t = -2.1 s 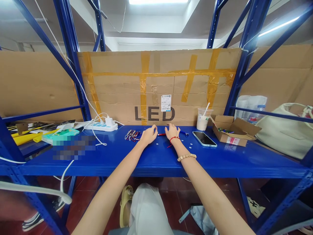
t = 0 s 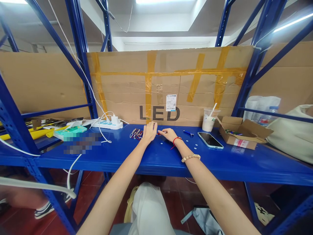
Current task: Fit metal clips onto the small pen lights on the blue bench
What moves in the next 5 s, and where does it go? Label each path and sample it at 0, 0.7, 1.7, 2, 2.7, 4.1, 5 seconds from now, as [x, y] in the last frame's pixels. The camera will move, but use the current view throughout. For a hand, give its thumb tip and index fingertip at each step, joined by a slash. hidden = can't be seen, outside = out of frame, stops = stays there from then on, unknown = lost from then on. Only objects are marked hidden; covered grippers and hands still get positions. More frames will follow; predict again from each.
left hand: [156, 123]/[157, 126] [149, 120]/[156, 127] [153, 122]/[159, 129] [153, 122]/[158, 129] [154, 122]/[159, 129] [151, 121]/[159, 128] [158, 124]/[160, 132]
right hand: [158, 130]/[160, 136] [159, 128]/[159, 133] [160, 127]/[161, 133] [160, 126]/[163, 134] [157, 129]/[166, 136] [158, 128]/[160, 136] [156, 132]/[167, 135]

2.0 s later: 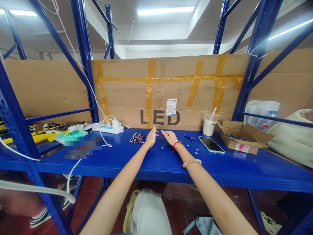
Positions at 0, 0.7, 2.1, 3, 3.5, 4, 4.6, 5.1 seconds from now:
left hand: [153, 126]/[159, 133] [155, 126]/[160, 134] [151, 125]/[160, 133] [158, 129]/[161, 136] [150, 125]/[159, 131] [149, 125]/[159, 132] [150, 125]/[160, 132] [157, 132]/[156, 132]
right hand: [161, 130]/[163, 138] [158, 133]/[167, 141] [159, 133]/[161, 140] [157, 136]/[167, 140] [160, 132]/[165, 141] [160, 131]/[167, 140] [158, 134]/[166, 140] [161, 136]/[159, 139]

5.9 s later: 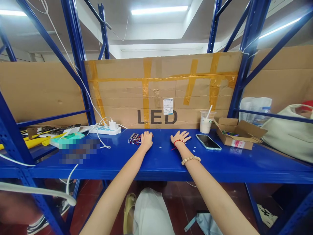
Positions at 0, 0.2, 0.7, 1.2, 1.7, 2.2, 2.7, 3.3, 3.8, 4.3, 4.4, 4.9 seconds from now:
blue pen light: hidden hidden hidden [164, 136] [161, 138] [158, 135] [157, 136] [163, 133] [161, 134] stops
left hand: [149, 139]/[153, 137] [148, 138]/[151, 136] [152, 135]/[155, 135] [155, 136]/[157, 135] [158, 139]/[158, 138] [156, 136]/[156, 135] [154, 136]/[157, 135] [151, 130]/[152, 128] [152, 127]/[156, 129] [149, 126]/[156, 129] stops
right hand: [172, 135]/[180, 131] [172, 135]/[180, 134] [178, 136]/[180, 134] [167, 138]/[164, 135] [162, 133]/[162, 134] [166, 134]/[163, 132] [159, 137]/[159, 138] [161, 133]/[159, 134] [158, 132]/[160, 138] [157, 134]/[157, 138] stops

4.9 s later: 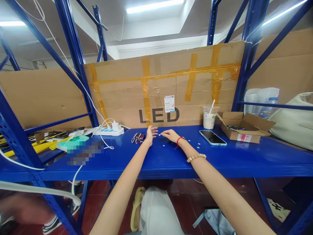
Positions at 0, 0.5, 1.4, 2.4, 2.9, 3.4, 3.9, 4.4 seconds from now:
left hand: [151, 125]/[158, 128] [151, 125]/[158, 128] [151, 126]/[158, 128] [151, 125]/[158, 128] [151, 125]/[158, 128] [152, 126]/[158, 128] [152, 126]/[159, 129] [157, 134]/[158, 133]

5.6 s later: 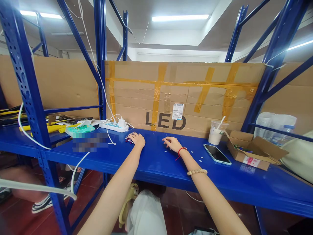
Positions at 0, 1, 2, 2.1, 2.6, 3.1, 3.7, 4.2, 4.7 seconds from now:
blue pen light with metal clip: hidden [160, 143] [161, 143] [161, 143] [162, 136] stops
left hand: [144, 137]/[140, 134] [160, 143]/[160, 141] [160, 143]/[160, 142] [161, 143]/[159, 143] [160, 131]/[159, 140] unknown
right hand: [164, 140]/[162, 141] [160, 146]/[160, 145] [162, 144]/[162, 144] [163, 145]/[162, 144] [165, 136]/[163, 137] [165, 135]/[165, 134] [163, 135]/[162, 132] [164, 135]/[164, 135] [164, 134]/[164, 134]

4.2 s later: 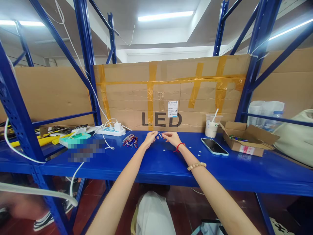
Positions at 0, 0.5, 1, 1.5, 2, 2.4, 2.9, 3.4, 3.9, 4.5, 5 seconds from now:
left hand: [159, 130]/[159, 136] [160, 134]/[162, 135] [162, 132]/[161, 139] [160, 132]/[161, 136] [161, 132]/[161, 136] [159, 134]/[160, 135] [160, 134]/[162, 137] [159, 133]/[161, 137] [160, 134]/[160, 140] [164, 137]/[165, 139] [161, 137]/[160, 135]
right hand: [162, 135]/[161, 134] [161, 133]/[161, 134] [161, 136]/[162, 135] [162, 134]/[160, 133] [161, 136]/[160, 134] [162, 136]/[160, 134] [163, 133]/[161, 132] [160, 138]/[159, 136] [161, 138]/[161, 141] [164, 132]/[162, 134] [169, 135]/[169, 138]

